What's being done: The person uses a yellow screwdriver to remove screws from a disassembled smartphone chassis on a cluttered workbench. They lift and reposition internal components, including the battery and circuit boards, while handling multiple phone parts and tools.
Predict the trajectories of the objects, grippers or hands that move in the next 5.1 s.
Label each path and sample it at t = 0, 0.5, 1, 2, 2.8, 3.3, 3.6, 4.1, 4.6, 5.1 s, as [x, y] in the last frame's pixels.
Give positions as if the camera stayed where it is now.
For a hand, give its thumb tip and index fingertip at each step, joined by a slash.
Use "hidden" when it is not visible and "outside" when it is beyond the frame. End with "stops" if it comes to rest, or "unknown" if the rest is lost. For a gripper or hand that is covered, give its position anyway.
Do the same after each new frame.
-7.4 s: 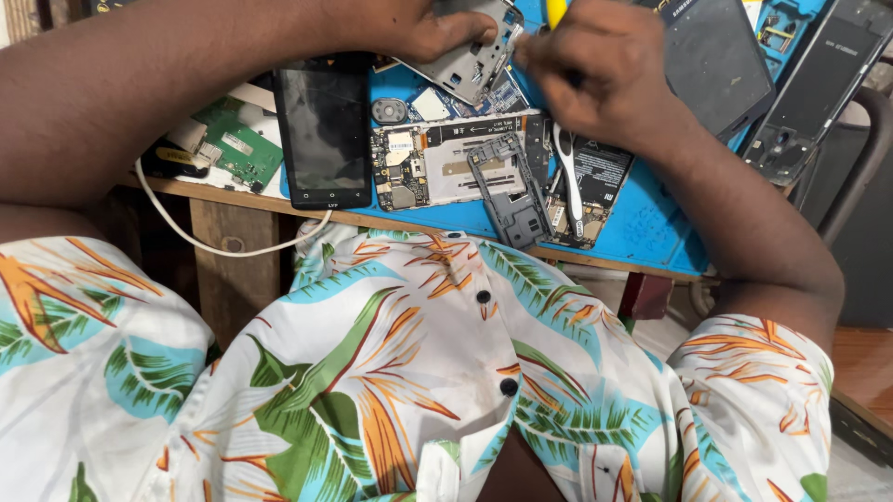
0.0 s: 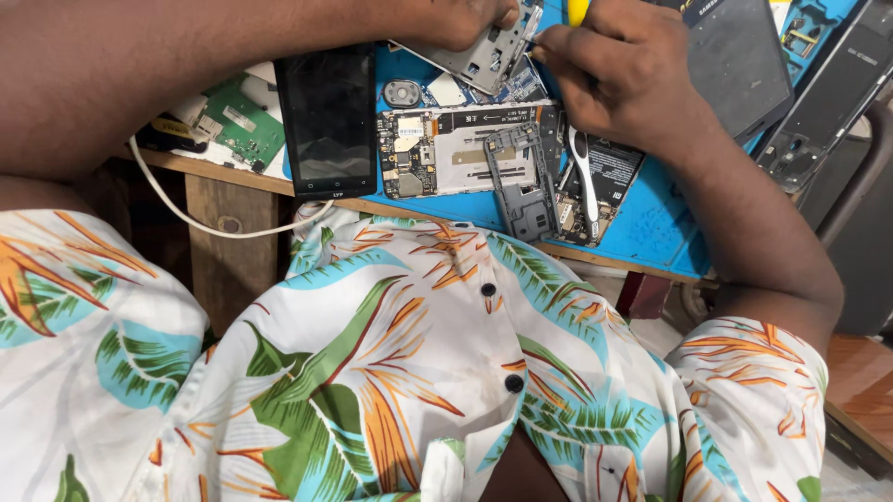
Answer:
grey metal phone chassis: hidden hidden [478, 27] [477, 13] outside outside stops
right hand: [553, 49]/[559, 44] [560, 36]/[564, 31] [560, 31]/[566, 26] [555, 45]/[556, 18] [564, 52]/[554, 21] [563, 46]/[560, 17] [555, 32]/[563, 10] [566, 10]/outside [560, 36]/[562, 22] [557, 34]/[562, 12]

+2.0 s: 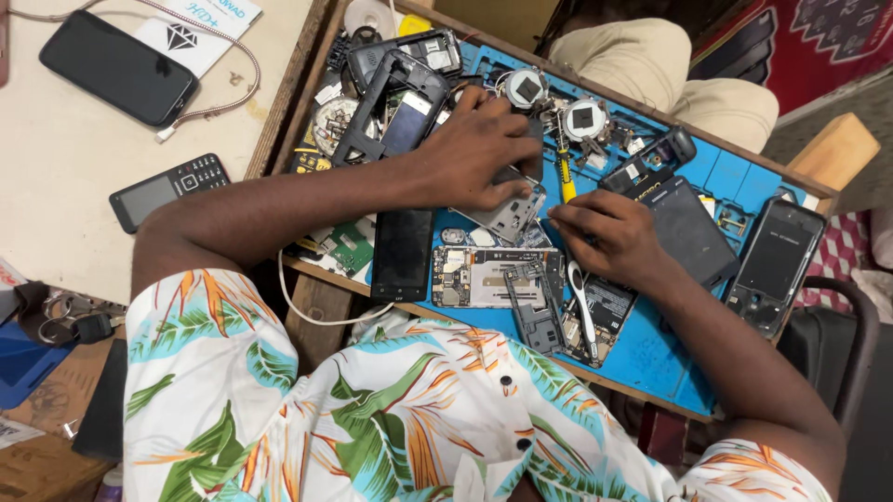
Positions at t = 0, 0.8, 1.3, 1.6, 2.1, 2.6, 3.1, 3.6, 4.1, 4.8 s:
grey metal phone chassis: [505, 206] [512, 198] stops
left hand: [524, 197]/[520, 163] [503, 242]/[557, 188] [519, 237]/[558, 185] [518, 240]/[553, 183] [516, 239]/[563, 177] [516, 239]/[568, 175] [515, 240]/[571, 170] stops
right hand: [554, 224]/[552, 210] [562, 228]/[552, 211] [559, 224]/[553, 209] [554, 217]/[557, 206] [561, 206]/[566, 200] [560, 220]/[559, 212] [558, 219]/[559, 207] [557, 212]/[557, 200] stops

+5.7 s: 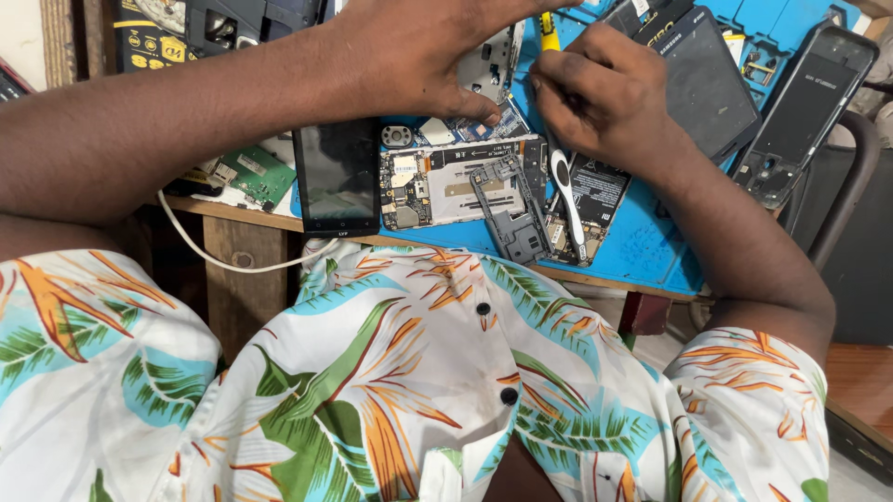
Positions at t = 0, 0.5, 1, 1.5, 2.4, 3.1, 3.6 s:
left hand: [482, 120]/outside [484, 125]/outside [483, 122]/outside [483, 122]/outside [484, 123]/[544, 9] [492, 127]/[526, 23] [490, 128]/[523, 18]

